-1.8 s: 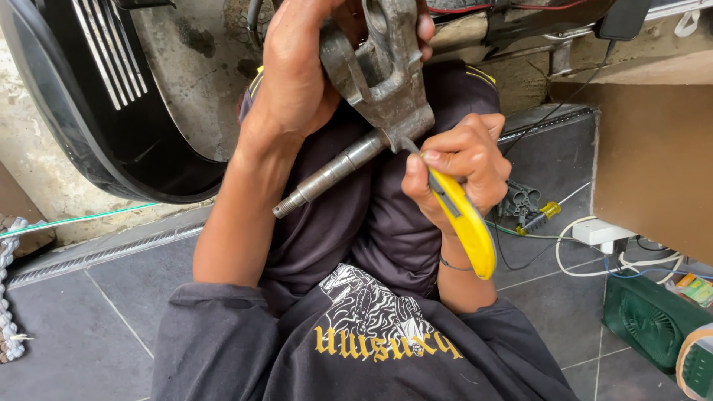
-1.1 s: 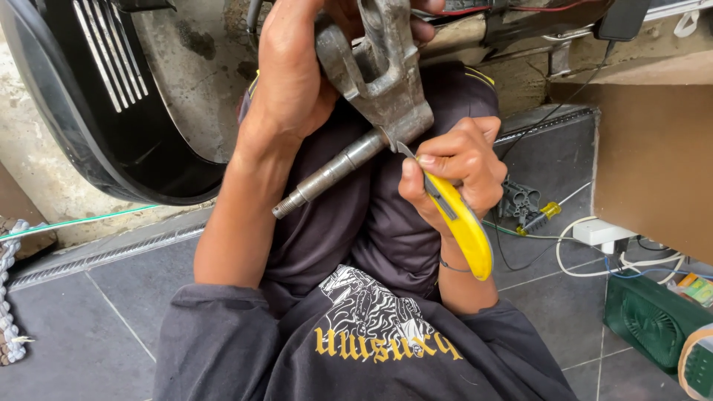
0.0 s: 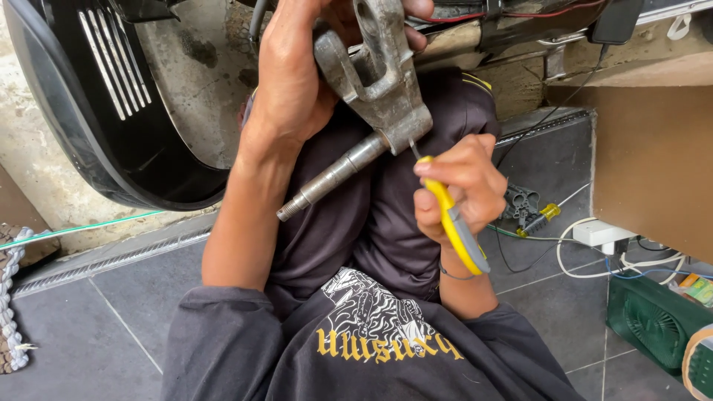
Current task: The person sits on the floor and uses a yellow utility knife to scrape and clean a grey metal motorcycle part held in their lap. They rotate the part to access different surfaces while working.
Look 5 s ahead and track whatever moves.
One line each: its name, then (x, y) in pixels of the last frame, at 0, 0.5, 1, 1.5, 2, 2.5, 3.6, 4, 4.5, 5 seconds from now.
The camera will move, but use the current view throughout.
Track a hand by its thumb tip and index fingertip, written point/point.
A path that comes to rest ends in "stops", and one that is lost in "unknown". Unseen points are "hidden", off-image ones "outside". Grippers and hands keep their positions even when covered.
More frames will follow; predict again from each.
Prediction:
yellow utility knife: (451, 219) (431, 224) (444, 216) (450, 212) (441, 220) (445, 220) (445, 221) (447, 216) (445, 222) (451, 217)
left hand: outside/(401, 8) outside/(399, 15) outside/(398, 14) outside/(396, 21) outside/(395, 23) outside/(418, 7) outside/(417, 9) outside/(410, 13) outside/(416, 1) outside/(411, 4)
right hand: (421, 196)/(421, 171) (399, 187)/(431, 191) (414, 178)/(442, 186) (421, 172)/(450, 179) (410, 178)/(437, 186) (411, 179)/(439, 188) (410, 182)/(439, 188) (419, 176)/(446, 184) (414, 182)/(440, 189) (420, 178)/(444, 186)

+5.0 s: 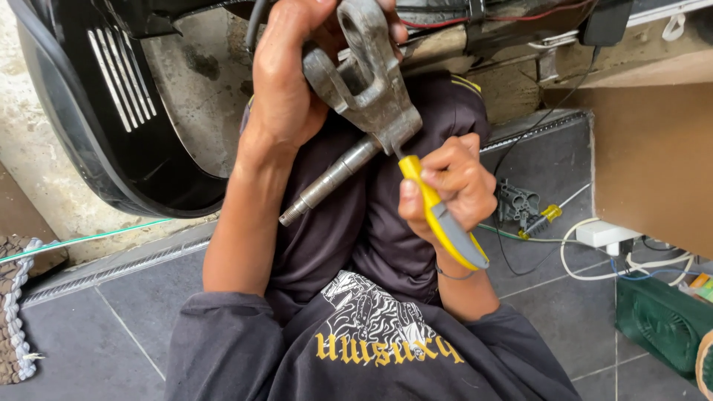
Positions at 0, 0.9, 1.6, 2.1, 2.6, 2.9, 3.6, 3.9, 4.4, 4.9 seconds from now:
grey metal motorcycle part with axle: (375, 106) (374, 106) (375, 108) (373, 114) (376, 118) (376, 119) (377, 121) (380, 121) (377, 127) (376, 119)
left hand: outside/(391, 11) outside/(391, 9) outside/(394, 10) (325, 14)/(403, 19) (327, 26)/(412, 25) (327, 27)/(412, 29) (330, 24)/(412, 25) (332, 27)/(407, 25) (330, 26)/(411, 26) (330, 16)/(411, 28)
right hand: (409, 177)/(433, 184) (409, 177)/(433, 184) (413, 172)/(438, 181) (411, 173)/(437, 180) (404, 180)/(431, 188) (404, 182)/(431, 189) (409, 182)/(435, 186) (422, 175)/(442, 178) (420, 182)/(442, 184) (419, 189)/(441, 187)

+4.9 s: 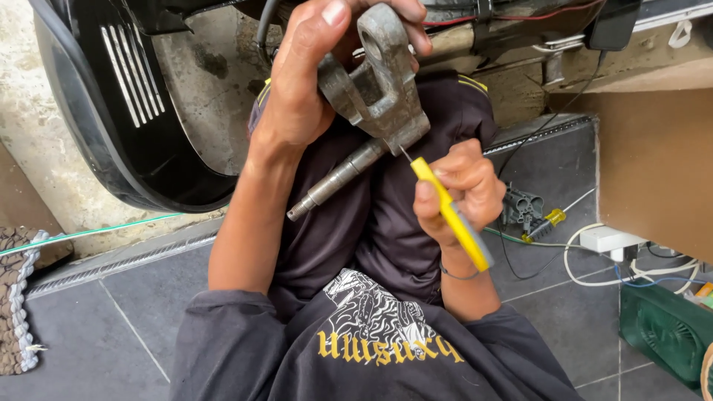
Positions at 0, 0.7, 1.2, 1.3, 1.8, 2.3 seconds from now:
yellow utility knife: (449, 212) (445, 212) (446, 210) (459, 205) stops
left hand: (343, 4)/(421, 21) outside/(405, 30) outside/(411, 6) outside/(400, 31) outside/(405, 23) outside/(394, 14)
right hand: (425, 183)/(446, 183) (420, 185)/(444, 183) (419, 181)/(444, 182) (433, 175)/(455, 173) stops

